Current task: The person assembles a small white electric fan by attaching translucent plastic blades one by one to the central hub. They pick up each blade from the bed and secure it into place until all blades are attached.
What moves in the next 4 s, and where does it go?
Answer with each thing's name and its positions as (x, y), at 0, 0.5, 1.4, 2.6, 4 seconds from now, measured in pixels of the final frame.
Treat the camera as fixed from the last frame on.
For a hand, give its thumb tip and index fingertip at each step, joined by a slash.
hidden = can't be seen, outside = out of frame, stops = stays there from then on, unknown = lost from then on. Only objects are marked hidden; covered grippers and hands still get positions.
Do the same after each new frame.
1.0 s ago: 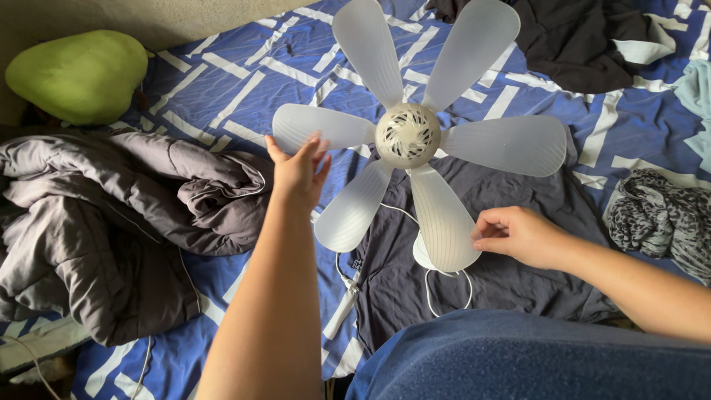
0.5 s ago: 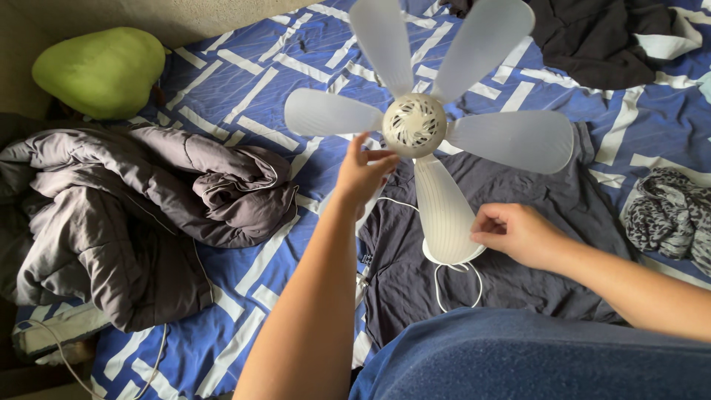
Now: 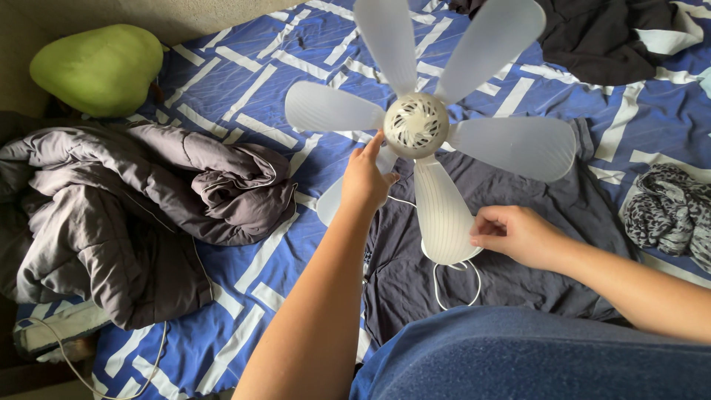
left hand: (396, 181)/(379, 130) (383, 175)/(375, 123) (439, 140)/(391, 104) (434, 147)/(413, 93) (436, 151)/(416, 95)
right hand: (474, 241)/(477, 238) (527, 152)/(528, 142) (474, 224)/(476, 225) (498, 186)/(493, 176) (501, 192)/(499, 181)

